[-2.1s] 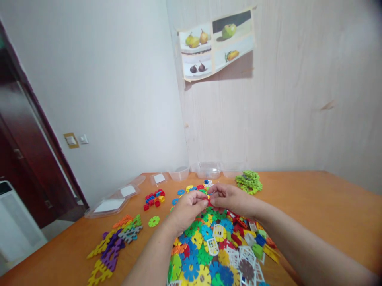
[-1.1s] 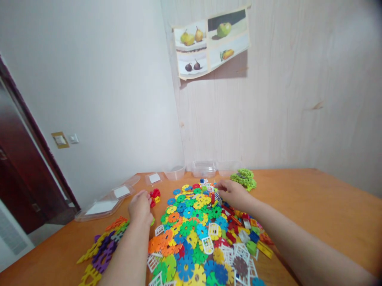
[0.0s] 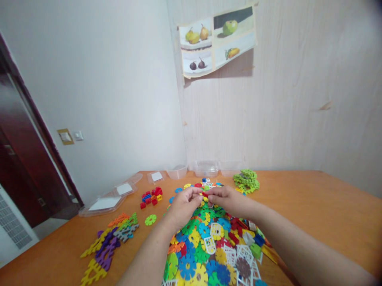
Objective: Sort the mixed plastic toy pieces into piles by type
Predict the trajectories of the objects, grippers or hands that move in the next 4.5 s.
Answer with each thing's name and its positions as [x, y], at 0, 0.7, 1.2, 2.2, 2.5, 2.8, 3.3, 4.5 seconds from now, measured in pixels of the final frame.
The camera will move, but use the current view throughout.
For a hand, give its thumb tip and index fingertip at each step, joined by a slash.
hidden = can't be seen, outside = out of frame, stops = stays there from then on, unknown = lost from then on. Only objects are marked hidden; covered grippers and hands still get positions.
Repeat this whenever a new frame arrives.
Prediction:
flat red block: [205, 194] [163, 184] hidden hidden hidden hidden hidden hidden
small orange block: hidden hidden hidden hidden [215, 184] [207, 193] [151, 189] hidden
left hand: [204, 197]/[205, 193] [160, 186]/[162, 189] [151, 194]/[149, 192] [149, 183]/[149, 185] [179, 182]/[179, 180] [210, 198]/[211, 196] [156, 192]/[154, 191] [195, 191]/[195, 197]
right hand: [209, 199]/[206, 205] [213, 190]/[211, 195] [222, 191]/[217, 188] [220, 199]/[217, 196] [216, 186]/[215, 186] [210, 190]/[209, 191] [218, 181]/[219, 183] [227, 208]/[224, 207]

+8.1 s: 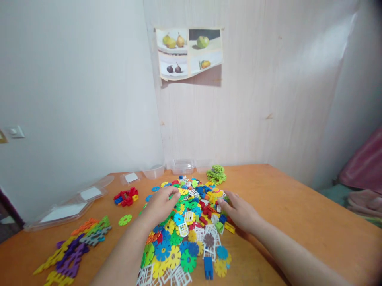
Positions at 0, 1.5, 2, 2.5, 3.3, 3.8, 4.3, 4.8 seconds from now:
yellow flower disc: [190, 218] [190, 218] [190, 218] [190, 218] [190, 218] [193, 213] [195, 209] [224, 192]
left hand: [181, 194]/[180, 196] [177, 210]/[178, 205] [180, 208]/[181, 205] [178, 208]/[177, 209] [178, 211]/[175, 209] [184, 209]/[179, 209] [198, 201]/[195, 202] [193, 198]/[191, 197]
right hand: [219, 200]/[221, 193] [209, 210]/[205, 206] [207, 217]/[200, 208] [207, 217]/[201, 208] [207, 219]/[200, 212] [207, 218]/[200, 211] [205, 216]/[200, 203] [227, 192]/[224, 191]

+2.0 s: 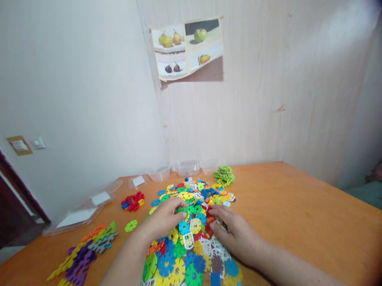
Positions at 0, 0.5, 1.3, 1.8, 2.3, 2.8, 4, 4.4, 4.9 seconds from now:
yellow flower disc: [195, 226] [195, 226] [195, 226] [198, 221] [199, 219] [232, 197] [247, 202] stops
yellow flower disc: hidden hidden hidden hidden hidden hidden [197, 219] [207, 215] [241, 194]
left hand: [185, 214]/[187, 211] [183, 215]/[183, 216] [184, 217]/[180, 215] [189, 216]/[184, 215] [202, 208]/[200, 209] [197, 204]/[196, 203] [195, 227]/[200, 217] [209, 221]/[209, 201] [200, 207]/[200, 197]
right hand: [214, 225]/[207, 215] [214, 225]/[207, 214] [214, 227]/[207, 219] [214, 226]/[206, 218] [211, 225]/[206, 210] [236, 196]/[233, 194] [225, 208]/[221, 206] [213, 228]/[206, 210] [237, 199]/[240, 192]

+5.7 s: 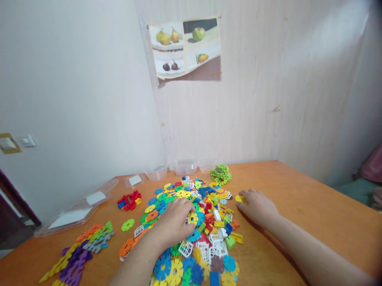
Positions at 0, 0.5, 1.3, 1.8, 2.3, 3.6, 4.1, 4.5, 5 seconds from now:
yellow flower disc: [192, 218] [196, 208] [231, 195] [241, 198] [244, 197] [248, 198] hidden hidden hidden
blue flower disc: [199, 218] [199, 218] [199, 218] [199, 218] [198, 219] [203, 212] [220, 201] [235, 197] [234, 198]
left hand: [190, 225]/[195, 216] [194, 205]/[194, 205] [200, 203]/[198, 198] [194, 202]/[193, 205] [192, 223]/[201, 214] [201, 209]/[199, 206] [203, 206]/[200, 205] [198, 207]/[196, 210] [196, 207]/[194, 212]
right hand: [239, 201]/[241, 200] [226, 202]/[221, 195] [231, 201]/[230, 193] [241, 199]/[241, 198] [240, 197]/[238, 194] [213, 224]/[206, 204] [225, 206]/[222, 202] [246, 191]/[243, 190] [233, 200]/[234, 198]

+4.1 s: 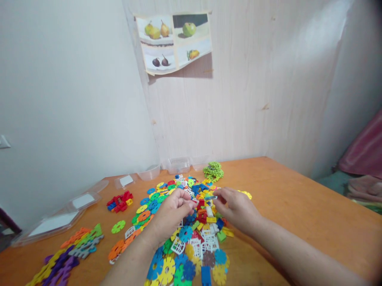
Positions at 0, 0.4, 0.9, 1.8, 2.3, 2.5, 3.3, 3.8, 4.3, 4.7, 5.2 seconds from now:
blue flower disc: [212, 198] [227, 193] [226, 194] hidden hidden hidden hidden hidden [240, 192] stops
blue flower disc: hidden [191, 214] [191, 214] [191, 214] [189, 213] [190, 208] [241, 195] [241, 197] stops
green flower disc: hidden hidden hidden hidden hidden hidden [187, 206] [187, 206] [190, 208] [186, 203] [195, 204]
left hand: [194, 203]/[191, 202] [190, 205]/[188, 208] [188, 205]/[186, 209] [189, 216]/[192, 202] [188, 213]/[187, 212] [190, 207]/[190, 209] [184, 199]/[184, 201] [181, 203]/[184, 201] [190, 215]/[193, 208] [186, 204]/[187, 206] [197, 206]/[196, 210]
right hand: [217, 202]/[213, 199] [237, 187]/[234, 186] [225, 196]/[226, 194] [233, 194]/[232, 193] [225, 192]/[222, 190] [218, 198]/[213, 192] [243, 186]/[241, 186] [226, 193]/[224, 195] [214, 205]/[214, 211] [213, 204]/[210, 208] [212, 203]/[209, 209]

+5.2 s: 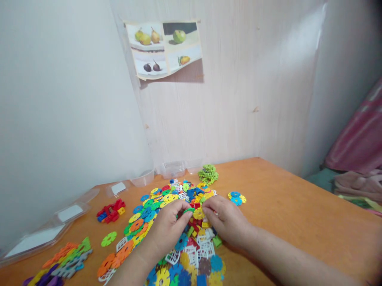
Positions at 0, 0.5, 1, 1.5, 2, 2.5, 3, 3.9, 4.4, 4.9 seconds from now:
green flower disc: [189, 210] [185, 208] [194, 221] [225, 187] [235, 193] [234, 193] [232, 194] hidden hidden hidden
yellow flower disc: [204, 205] [235, 194] [233, 194] hidden hidden hidden hidden hidden hidden hidden
green flower disc: hidden hidden hidden hidden [173, 216] [173, 214] [163, 195] [231, 191] [227, 201] [227, 201]
left hand: [191, 212]/[191, 216] [185, 207]/[187, 203] [195, 217]/[198, 207] [168, 199]/[168, 196] [176, 220]/[175, 213] [175, 220]/[174, 218] [172, 204]/[172, 211] [162, 191]/[165, 194] [131, 186]/[135, 189] [165, 229]/[164, 220]
right hand: [207, 207]/[205, 213] [240, 187]/[240, 193] [200, 223]/[195, 219] [230, 188]/[230, 192] [240, 189]/[240, 189] [223, 194]/[223, 198] [212, 203]/[212, 210] [233, 188]/[238, 196] [231, 190]/[235, 194] [225, 193]/[226, 196]

